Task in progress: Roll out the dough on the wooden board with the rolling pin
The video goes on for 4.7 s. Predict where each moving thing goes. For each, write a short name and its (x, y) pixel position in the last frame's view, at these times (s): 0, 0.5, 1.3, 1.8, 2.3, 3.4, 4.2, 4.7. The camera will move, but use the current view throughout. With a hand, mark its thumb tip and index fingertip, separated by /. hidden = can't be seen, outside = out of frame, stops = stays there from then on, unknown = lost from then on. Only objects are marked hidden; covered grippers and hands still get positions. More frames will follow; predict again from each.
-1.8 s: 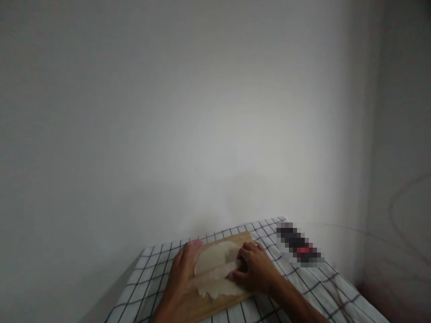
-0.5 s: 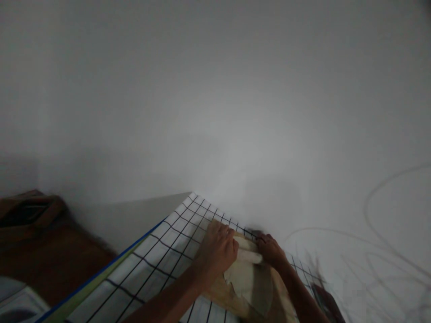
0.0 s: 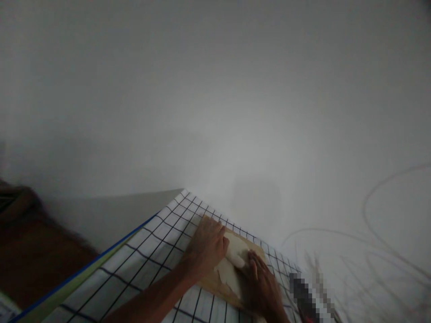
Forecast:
wooden rolling pin: (234, 258) (236, 259) (239, 248) (239, 257) (233, 262) (226, 264) (225, 269) (224, 285)
left hand: (226, 237)/(228, 233) (233, 240)/(238, 232) (234, 227)/(228, 229) (236, 231)/(232, 230) (231, 244)/(236, 237) (222, 248)/(227, 239) (218, 263)/(227, 251) outside/(226, 286)
right hand: (249, 278)/(243, 259) (250, 274)/(244, 258) (248, 234)/(248, 244) (253, 258)/(248, 253) (249, 286)/(240, 266) (242, 267)/(237, 259) (241, 274)/(233, 263) (241, 275)/(232, 266)

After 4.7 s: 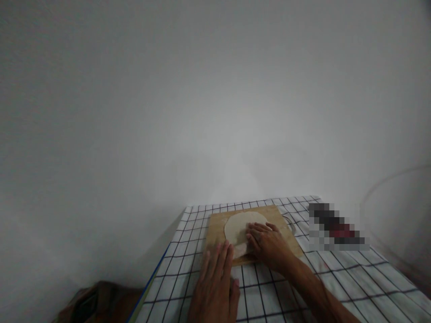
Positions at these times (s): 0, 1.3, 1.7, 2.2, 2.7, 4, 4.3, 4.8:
wooden rolling pin: (240, 249) (245, 225) (242, 231) (238, 249) (242, 233) (240, 234) (239, 240) (239, 236)
left hand: (235, 281)/(236, 250) (235, 211)/(238, 209) (227, 224)/(233, 216) (223, 266)/(225, 242) (228, 231)/(230, 224) (224, 225)/(229, 217) (220, 247)/(222, 232) (221, 239)/(223, 227)
right hand: (249, 235)/(244, 233) (261, 221)/(259, 221) (258, 225)/(257, 227) (256, 233)/(252, 232) (259, 226)/(256, 228) stops

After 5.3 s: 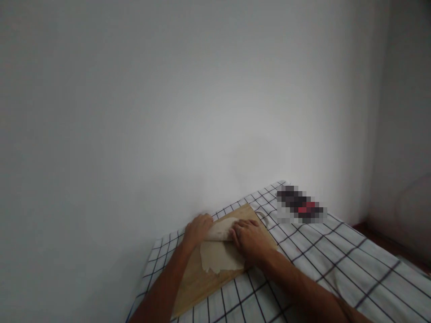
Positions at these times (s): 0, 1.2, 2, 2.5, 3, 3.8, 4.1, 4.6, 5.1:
wooden rolling pin: (218, 236) (212, 264) (220, 236) (220, 234) (215, 256) (219, 241) (225, 231) (219, 244) (217, 259)
left hand: (209, 225)/(213, 224) (188, 308)/(189, 277) (213, 222)/(217, 222) unknown
right hand: (231, 230)/(231, 233) (233, 235)/(231, 237) (231, 230)/(230, 234) (232, 229)/(230, 232) (233, 231)/(231, 232) (230, 235)/(227, 224) (240, 226)/(235, 220) (236, 231)/(234, 230) (237, 231)/(236, 231)

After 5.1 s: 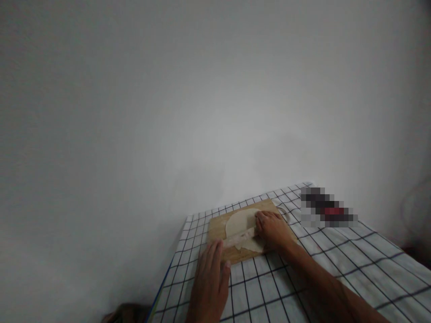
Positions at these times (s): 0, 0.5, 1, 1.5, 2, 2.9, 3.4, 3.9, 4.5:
wooden rolling pin: (239, 238) (243, 225) (248, 219) (243, 229) (242, 232) (246, 221) (240, 236) (244, 226) (248, 219)
left hand: (224, 267)/(223, 244) (235, 213)/(238, 206) (247, 203)/(249, 205) (230, 234)/(233, 223) (228, 241)/(231, 227) (235, 212)/(241, 210) (227, 261)/(227, 239) (230, 223)/(233, 216) (239, 209)/(243, 208)
right hand: (258, 219)/(256, 220) (255, 221)/(254, 221) (261, 217)/(259, 215) (258, 216)/(260, 219) (259, 216)/(259, 220) (258, 216)/(257, 217) (258, 216)/(257, 216) (257, 216)/(256, 217) (261, 214)/(258, 209)

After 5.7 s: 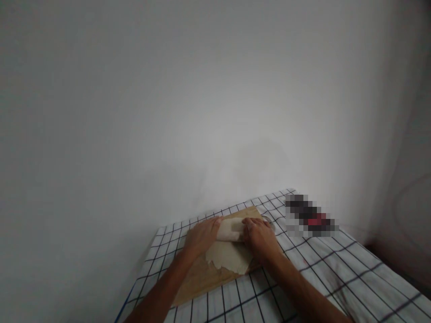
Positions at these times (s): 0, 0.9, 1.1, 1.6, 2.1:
wooden rolling pin: (229, 235) (227, 238) (222, 246) (228, 272) (238, 234)
right hand: (246, 227)/(242, 224) (243, 229)/(239, 225) (236, 237)/(234, 236) (260, 287)/(237, 265) (249, 216)/(247, 213)

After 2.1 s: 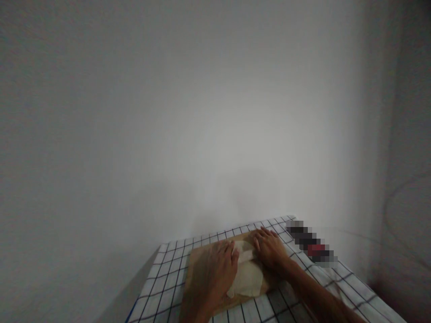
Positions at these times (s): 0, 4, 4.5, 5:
wooden rolling pin: (245, 257) (252, 258) (248, 241) (246, 240)
left hand: (236, 253)/(236, 244) (242, 254)/(243, 246) (235, 232)/(236, 233) (236, 226)/(234, 232)
right hand: (256, 239)/(253, 236) (264, 249)/(263, 240) (253, 220)/(256, 225) (251, 222)/(254, 225)

